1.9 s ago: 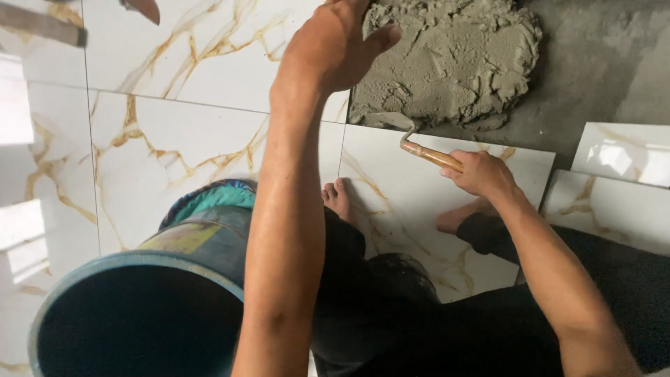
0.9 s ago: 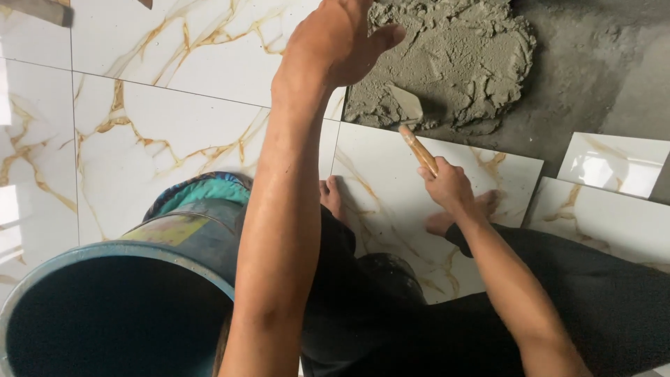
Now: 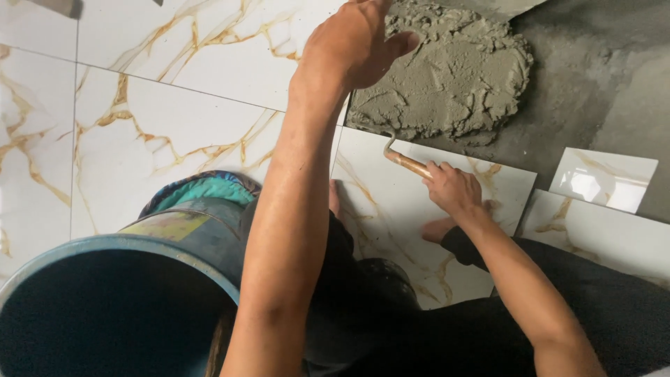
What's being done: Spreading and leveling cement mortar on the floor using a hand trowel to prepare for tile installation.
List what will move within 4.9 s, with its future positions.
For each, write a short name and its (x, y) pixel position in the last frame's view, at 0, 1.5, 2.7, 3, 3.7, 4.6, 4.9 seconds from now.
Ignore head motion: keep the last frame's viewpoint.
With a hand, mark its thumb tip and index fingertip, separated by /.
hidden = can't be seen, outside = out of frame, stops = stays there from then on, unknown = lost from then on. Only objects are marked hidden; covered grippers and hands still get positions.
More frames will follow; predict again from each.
hand trowel with wooden handle: (393, 154) (410, 145) (391, 149) (387, 150) (418, 149) (390, 137) (441, 132)
right hand: (425, 182)/(430, 168) (437, 171)/(452, 171) (426, 173)/(435, 165) (423, 170)/(439, 168) (453, 166)/(468, 167) (412, 172)/(418, 178) (441, 165)/(437, 175)

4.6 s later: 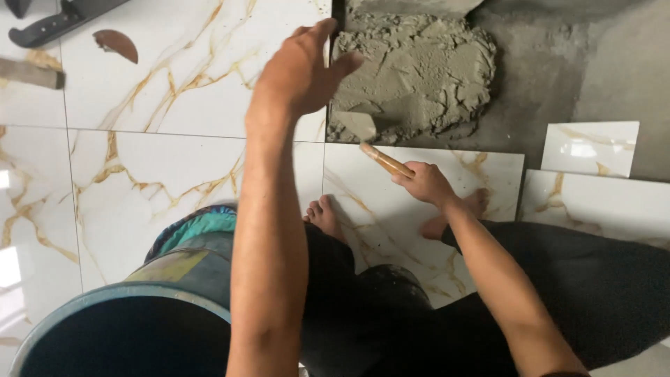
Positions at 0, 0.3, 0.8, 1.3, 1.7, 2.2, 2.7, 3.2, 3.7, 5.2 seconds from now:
hand trowel with wooden handle: (368, 149) (417, 134) (474, 168) (585, 156) (567, 107) (501, 102) (444, 132) (437, 142) (425, 139) (411, 141)
left hand: (360, 55)/(333, 26) (349, 53)/(315, 20) (402, 143)/(374, 102) (460, 225)/(448, 187) (472, 199)/(463, 165) (428, 160)/(410, 134) (433, 160)/(416, 138) (416, 109)/(395, 83) (420, 138)/(406, 120) (449, 196)/(438, 131)
right hand: (395, 177)/(402, 182) (423, 166)/(421, 177) (476, 191)/(454, 196) (562, 192)/(541, 180) (506, 157)/(517, 146) (488, 130)/(496, 132) (458, 158)/(458, 154) (455, 168)/(454, 160) (449, 165)/(449, 157) (404, 174)/(407, 177)

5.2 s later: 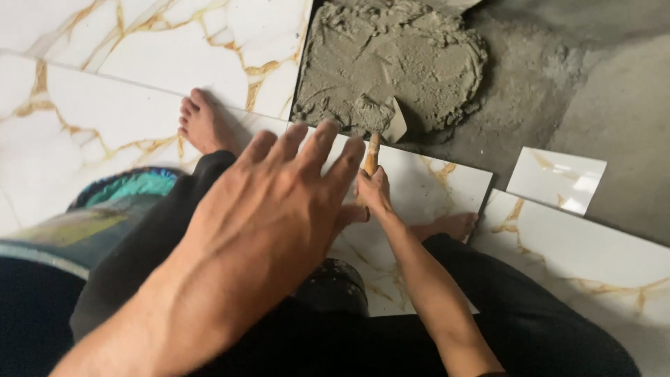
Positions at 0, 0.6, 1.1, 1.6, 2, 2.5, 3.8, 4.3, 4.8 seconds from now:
hand trowel with wooden handle: (375, 138) (382, 145) (386, 155) (377, 150) (369, 155) (418, 155) (359, 134) (437, 130) (515, 82)
left hand: (355, 211)/(356, 136) (359, 193)/(354, 130) (364, 188)/(354, 136) (366, 192)/(359, 131) (368, 192)/(360, 131) (370, 194)/(367, 127) (375, 164)/(371, 106) (362, 163)/(361, 103) (294, 177)/(286, 121)
right hand: (362, 171)/(365, 175) (409, 169)/(412, 163) (417, 180)/(417, 175) (410, 176)/(411, 170) (406, 172)/(404, 170) (420, 164)/(446, 172) (351, 159)/(353, 168) (435, 150)/(435, 156) (530, 104)/(536, 101)

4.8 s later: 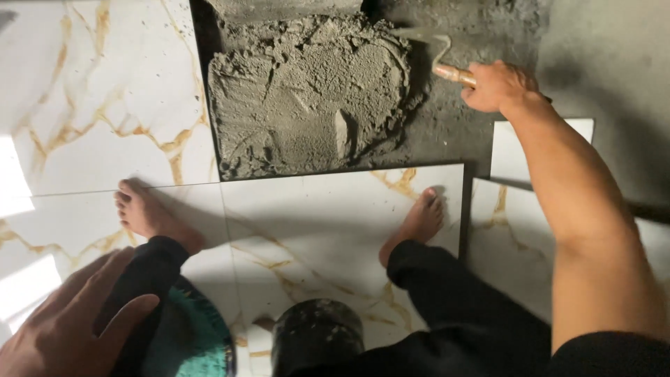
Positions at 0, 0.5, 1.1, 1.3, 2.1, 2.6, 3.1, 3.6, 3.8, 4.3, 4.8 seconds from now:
hand trowel with wooden handle: (442, 70) (420, 101) (417, 136) (420, 96) (409, 154) (397, 152) (402, 159) (366, 175) (382, 174) (394, 182) (390, 186)
left hand: (148, 303)/(125, 247) (204, 250)/(196, 204) (214, 241)/(204, 205) (219, 238)/(207, 204) (228, 231)/(214, 197) (231, 239)/(220, 199) (234, 241)/(222, 202) (239, 242)/(228, 201) (237, 242)/(225, 202) (239, 239)/(227, 199) (244, 241)/(232, 199)
right hand: (465, 92)/(475, 83) (452, 112)/(454, 112) (453, 147)/(452, 140) (449, 126)/(451, 118) (449, 161)/(442, 160) (430, 163)/(426, 154) (441, 166)/(437, 167) (380, 194)/(397, 199) (396, 190)/(406, 196) (411, 201)/(423, 206) (407, 202)/(424, 207)

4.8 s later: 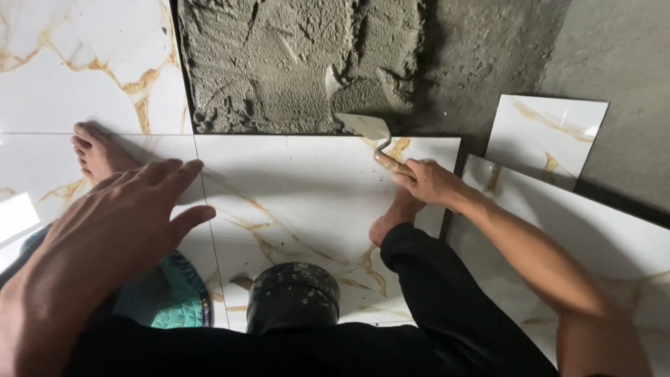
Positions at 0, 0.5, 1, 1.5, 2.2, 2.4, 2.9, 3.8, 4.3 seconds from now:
hand trowel with wooden handle: (381, 155) (402, 71) (367, 78) (345, 84) (336, 83) (321, 54) (345, 86) (309, 127) (373, 131)
left hand: (209, 210)/(198, 159) (224, 237)/(213, 178) (202, 242)/(190, 189) (200, 239)/(188, 182) (207, 244)/(193, 188) (216, 235)/(201, 179) (197, 245)/(179, 190) (233, 303)/(228, 237) (234, 308)/(228, 235)
right hand: (397, 175)/(414, 181) (415, 91)/(428, 96) (382, 94)/(396, 92) (362, 97)/(363, 91) (355, 96)/(342, 81) (343, 75)/(356, 69) (372, 100)/(382, 86) (312, 165)/(317, 149) (352, 160)/(361, 148)

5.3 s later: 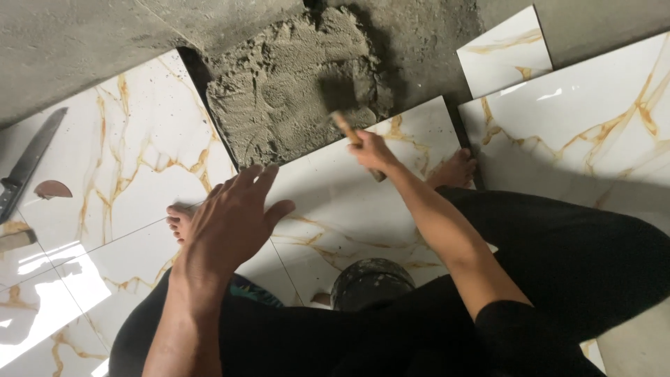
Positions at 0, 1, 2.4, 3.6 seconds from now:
hand trowel with wooden handle: (339, 118) (300, 135) (402, 115) (383, 20)
left hand: (292, 204)/(276, 169) (245, 217)/(230, 171) (256, 214)/(242, 172) (222, 244)/(220, 231)
right hand: (352, 145)/(354, 140) (319, 161)/(320, 160) (399, 143)/(400, 134) (401, 50)/(406, 41)

